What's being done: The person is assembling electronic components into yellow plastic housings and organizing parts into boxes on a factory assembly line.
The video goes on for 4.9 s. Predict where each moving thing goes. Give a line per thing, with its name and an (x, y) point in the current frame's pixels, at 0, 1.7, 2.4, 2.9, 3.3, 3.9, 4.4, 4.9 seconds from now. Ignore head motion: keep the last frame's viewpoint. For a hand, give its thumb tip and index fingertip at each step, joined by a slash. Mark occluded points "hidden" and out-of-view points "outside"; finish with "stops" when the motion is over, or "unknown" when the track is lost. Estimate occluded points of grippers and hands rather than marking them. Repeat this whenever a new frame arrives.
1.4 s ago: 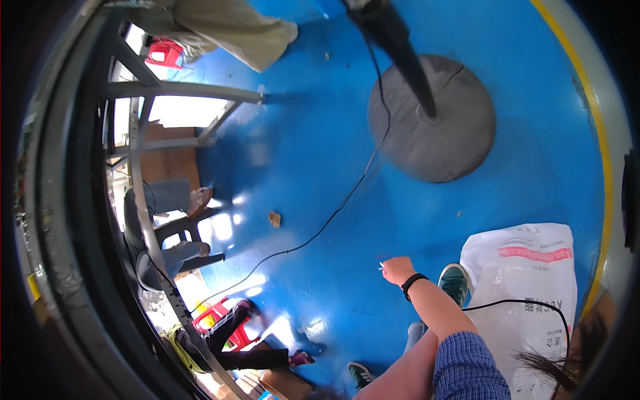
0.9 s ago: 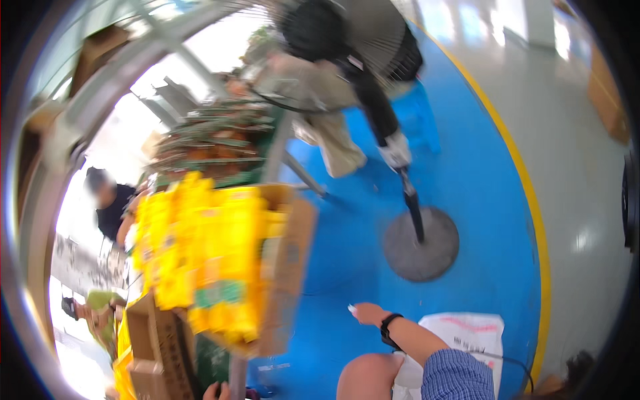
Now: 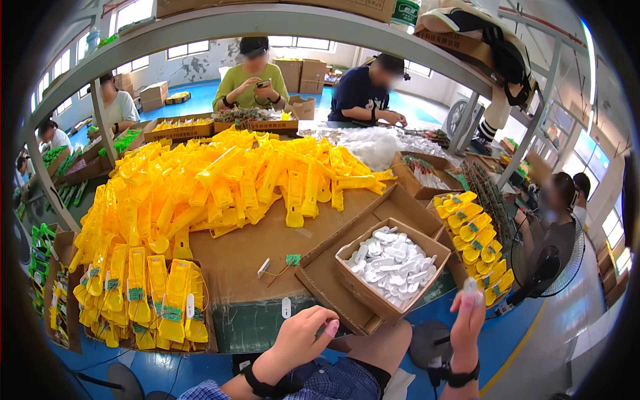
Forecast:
empty shallow cardboard tray: (370, 255) (314, 240) (54, 253) hidden hidden hidden (85, 372) (112, 384)
small cardboard box of white plastic pieces: (392, 267) (443, 261) (390, 239) (382, 242) stops
cardboard tray of yellow housings with circuit boards: (143, 298) (143, 298) (143, 298) (143, 298) (133, 305) (138, 312) (140, 318) (140, 318)
left hand: (336, 326)/(335, 322) (262, 293)/(243, 268) unknown
right hand: (463, 293)/(457, 298) (481, 298)/(482, 281) (429, 245)/(416, 240) (328, 296)/(323, 283) (209, 348)/(221, 322) (217, 350)/(216, 329) (231, 355)/(238, 327) (99, 299)/(91, 264)

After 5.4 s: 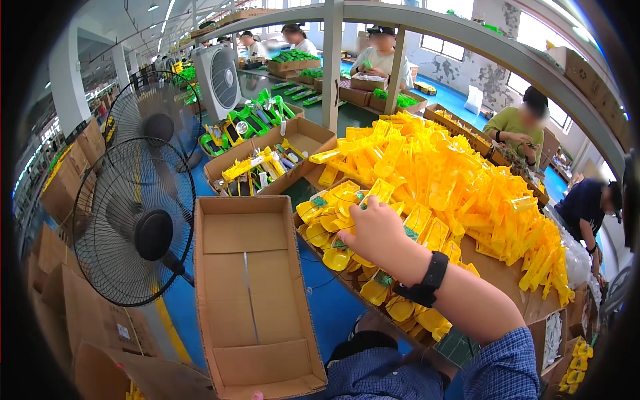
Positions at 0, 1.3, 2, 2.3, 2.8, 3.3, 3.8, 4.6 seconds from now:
empty shallow cardboard tray: (254, 298) (267, 298) (264, 306) (263, 296) (292, 287) (332, 277) (335, 262) (333, 260)
cardboard tray of yellow housings with circuit boards: (385, 265) (382, 259) (390, 274) (404, 287) (430, 307) (456, 318) stops
left hand: (256, 393)/(255, 377) (267, 377)/(264, 360) (267, 385)/(264, 371) (270, 383)/(264, 368) (291, 375)/(270, 354) (330, 357)/(320, 338) (330, 352)/(320, 328) (300, 333)/(294, 308)
right hand: (344, 235)/(357, 209) (425, 347)/(430, 329) (432, 363)/(441, 341) (451, 373)/(455, 355) (469, 393)/(473, 377) outside/(492, 387) outside/(496, 386) (487, 395)/(491, 381)

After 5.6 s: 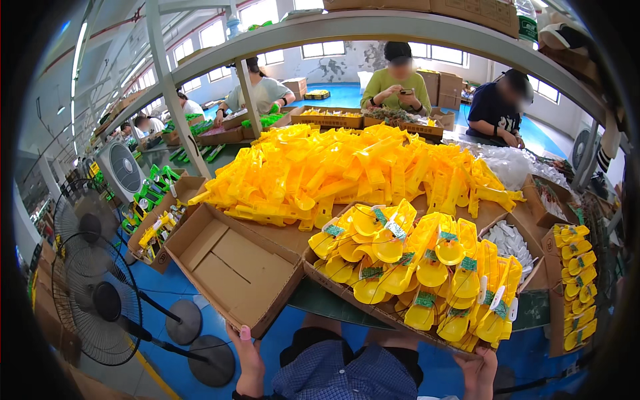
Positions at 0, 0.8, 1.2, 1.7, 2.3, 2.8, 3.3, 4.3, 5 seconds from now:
empty shallow cardboard tray: (233, 268) (220, 247) stops
cardboard tray of yellow housings with circuit boards: (415, 275) (411, 251) (408, 253) (408, 262) (402, 256) (359, 246) (351, 247) (361, 249) (355, 240)
left hand: (242, 327)/(230, 316) (302, 293)/(273, 265) (303, 270)/(299, 265) (314, 294)/(307, 281) (309, 297)/(297, 280) (262, 286)/(256, 274) (259, 285)/(252, 270) (108, 355)/outside (180, 280)/(199, 251)
right hand: (482, 348)/(481, 330) (496, 331)/(493, 308) (494, 329)/(489, 307) (494, 323)/(493, 301) (463, 316)/(458, 296) (436, 306)/(429, 286) (421, 305)/(413, 285) (417, 291)/(405, 271) (451, 264)/(450, 238)

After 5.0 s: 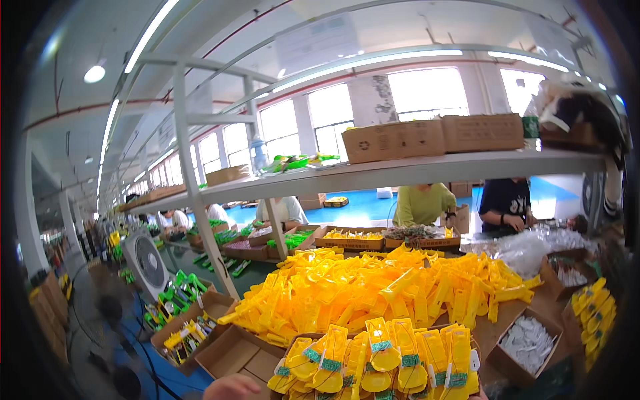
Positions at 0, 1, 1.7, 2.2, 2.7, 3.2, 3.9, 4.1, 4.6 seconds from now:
cardboard tray of yellow housings with circuit boards: (375, 368) (372, 375) (415, 325) (445, 258) (391, 226) (364, 233) (360, 239) (363, 242) (361, 246)
left hand: outside/(245, 398) (271, 388)/(283, 385) (312, 344)/(322, 339) (364, 268)/(372, 271) (330, 229)/(337, 233) (311, 239)/(316, 242) (310, 245)/(309, 249) (313, 245)/(312, 249) (305, 247)/(300, 249)
right hand: (463, 375)/(463, 351) (460, 398)/(462, 373) (519, 344)/(509, 332) (529, 273)/(518, 267) (458, 231)/(450, 230) (418, 237)/(412, 236) (416, 244)/(412, 241) (412, 242)/(410, 235) (409, 246)/(407, 236)

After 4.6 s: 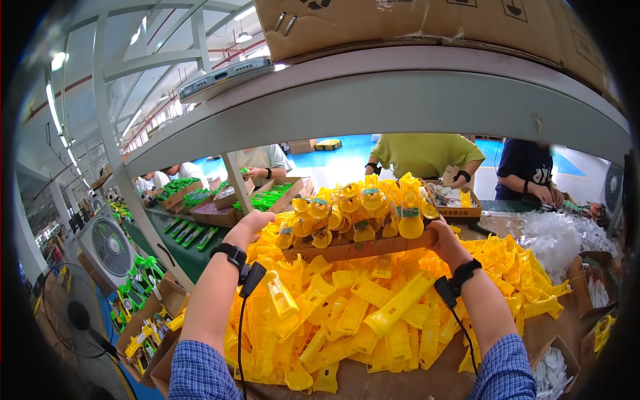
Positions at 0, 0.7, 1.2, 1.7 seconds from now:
left hand: (276, 220)/(272, 219) (141, 259)/(143, 255) (111, 347)/(112, 340) (121, 372)/(123, 366)

